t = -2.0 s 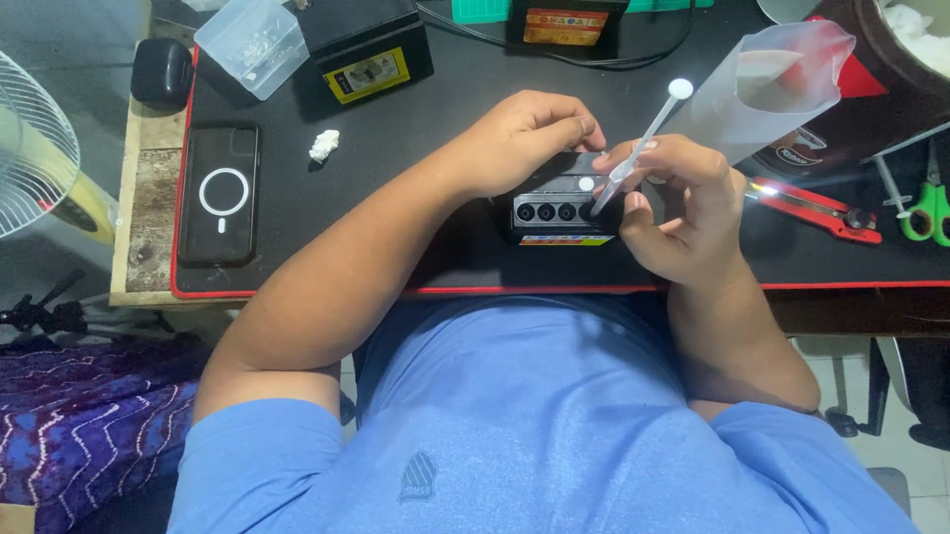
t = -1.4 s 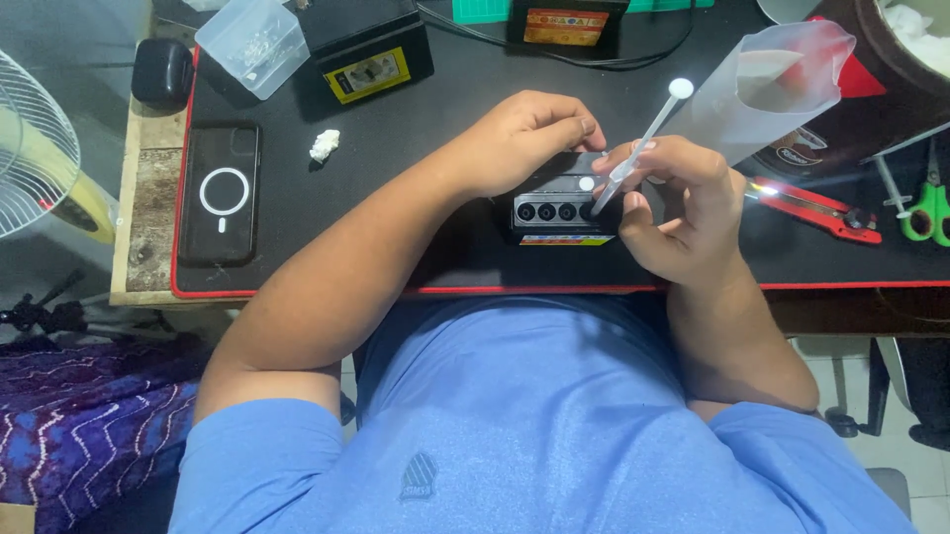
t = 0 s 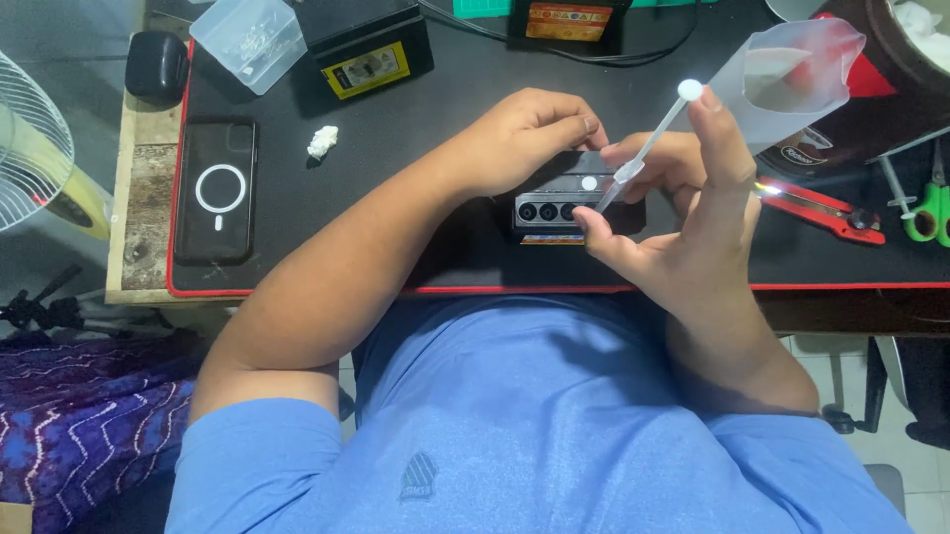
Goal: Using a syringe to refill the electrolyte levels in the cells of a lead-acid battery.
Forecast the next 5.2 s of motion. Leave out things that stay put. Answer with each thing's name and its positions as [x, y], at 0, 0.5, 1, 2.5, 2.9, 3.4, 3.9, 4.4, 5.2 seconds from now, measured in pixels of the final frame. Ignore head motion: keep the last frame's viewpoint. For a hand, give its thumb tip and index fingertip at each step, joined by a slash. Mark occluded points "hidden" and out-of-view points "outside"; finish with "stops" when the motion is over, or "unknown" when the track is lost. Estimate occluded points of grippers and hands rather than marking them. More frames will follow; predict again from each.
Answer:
right hand: [573, 208]/[696, 105] [564, 210]/[711, 87] [567, 213]/[691, 98] [582, 191]/[668, 110] [578, 197]/[673, 100] [586, 196]/[718, 82] [579, 209]/[697, 89] [590, 208]/[712, 68] [585, 221]/[687, 69]

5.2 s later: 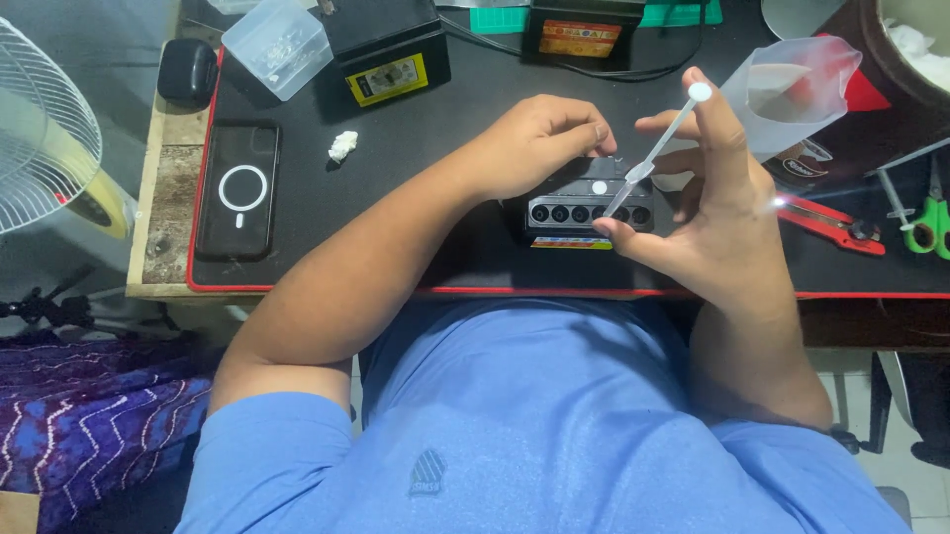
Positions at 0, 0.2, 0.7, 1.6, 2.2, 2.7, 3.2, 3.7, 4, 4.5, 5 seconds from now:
clear plastic syringe with white plunger: [641, 171] [641, 171] [641, 171] [641, 171] [640, 173] [641, 172] [643, 173] [648, 169] [673, 157] [870, 93] [888, 61]
right hand: [594, 223]/[693, 79] [588, 231]/[687, 83] [583, 207]/[707, 83] [595, 203]/[728, 61] [608, 183]/[734, 58] [622, 185]/[734, 79] [631, 181]/[708, 85] [632, 177]/[725, 85] [644, 166]/[774, 62] [857, 79]/[844, 82] outside/[934, 29]

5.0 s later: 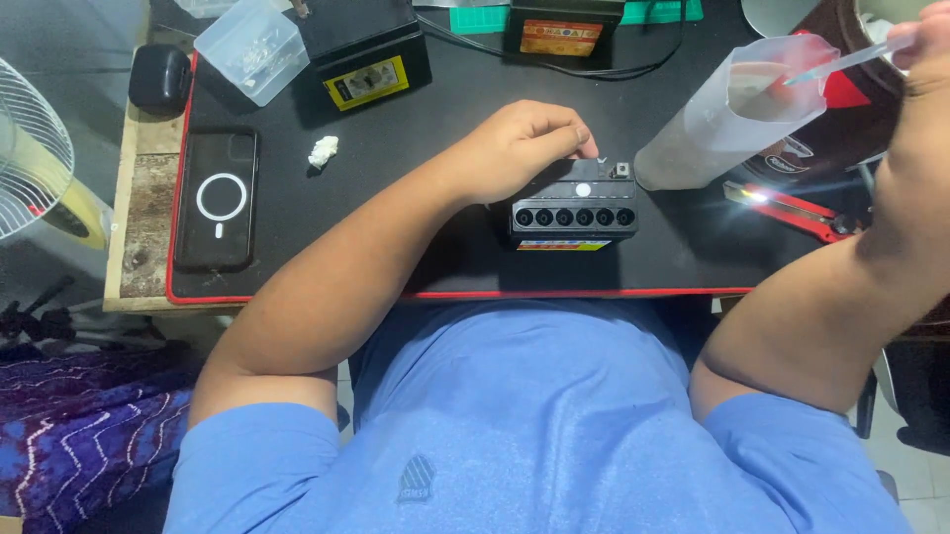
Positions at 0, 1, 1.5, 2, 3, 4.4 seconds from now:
clear plastic syringe with white plunger: [868, 55] [843, 63] [870, 58] [831, 126] [614, 184] [622, 183]
left hand: [582, 133]/[592, 165] [582, 135]/[593, 164] [582, 134]/[592, 164] [583, 133]/[593, 163] [587, 129]/[596, 162] [605, 213]/[616, 195]
right hand: [934, 27]/[912, 22] [862, 48]/[891, 19] [930, 60]/[904, 50] [915, 111]/[862, 116] [610, 169]/[644, 140] [635, 173]/[641, 156]

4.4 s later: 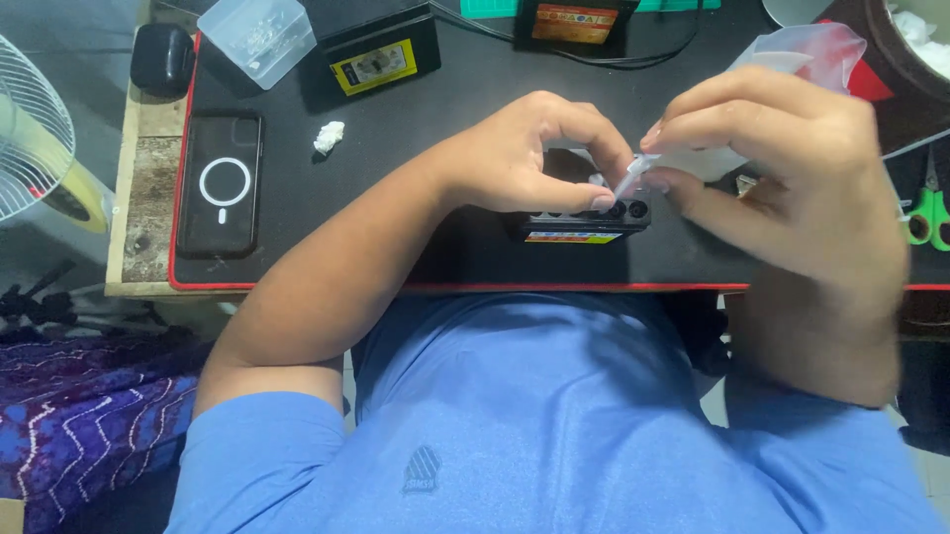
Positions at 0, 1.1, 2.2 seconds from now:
right hand: [645, 166]/[652, 149] [662, 163]/[660, 169] [673, 116]/[679, 88]

